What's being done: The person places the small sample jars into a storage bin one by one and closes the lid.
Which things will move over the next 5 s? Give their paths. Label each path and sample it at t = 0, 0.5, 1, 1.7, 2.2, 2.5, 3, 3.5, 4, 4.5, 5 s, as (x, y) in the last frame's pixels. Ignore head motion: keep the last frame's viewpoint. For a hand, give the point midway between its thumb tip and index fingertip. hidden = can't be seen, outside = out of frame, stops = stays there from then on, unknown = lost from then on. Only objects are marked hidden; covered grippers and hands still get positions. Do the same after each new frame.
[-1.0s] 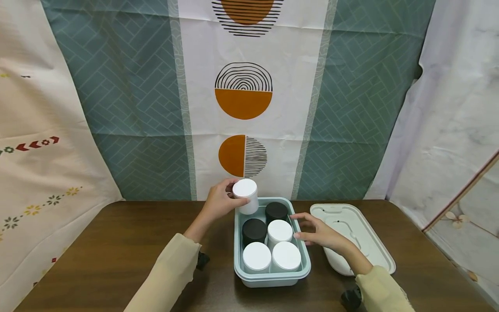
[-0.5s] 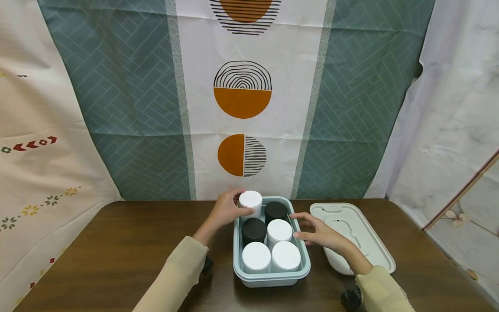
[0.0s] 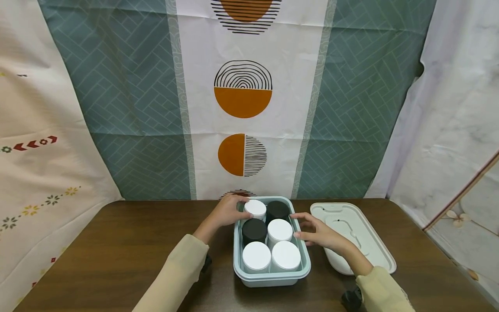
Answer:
white plastic bin lid: (352, 234) (352, 234) (352, 234) (352, 234) (352, 234) (352, 234) (352, 234) (350, 239) (354, 238) (343, 225) (318, 217)
left hand: (249, 209) (249, 210) (249, 207) (272, 209) (319, 228) (342, 240) (344, 246) (342, 249) (343, 247) (320, 231) (286, 219)
right hand: (291, 226) (290, 225) (292, 224) (319, 220) (344, 218) (357, 217) (369, 226) (376, 234) (383, 238) (368, 224) (350, 211)

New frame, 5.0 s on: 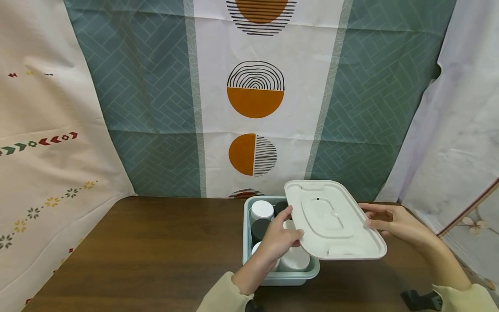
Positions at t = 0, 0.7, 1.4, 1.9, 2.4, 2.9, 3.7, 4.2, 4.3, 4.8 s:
white plastic bin lid: (330, 217) (291, 206) (280, 186) (283, 187) (278, 202) (277, 210) (278, 224) (279, 229) stops
left hand: (296, 219) (255, 207) (242, 193) (236, 189) (236, 196) (240, 205) (247, 220) (248, 225) stops
right hand: (361, 213) (321, 203) (313, 198) (314, 193) (310, 196) (305, 198) (300, 218) (300, 221) stops

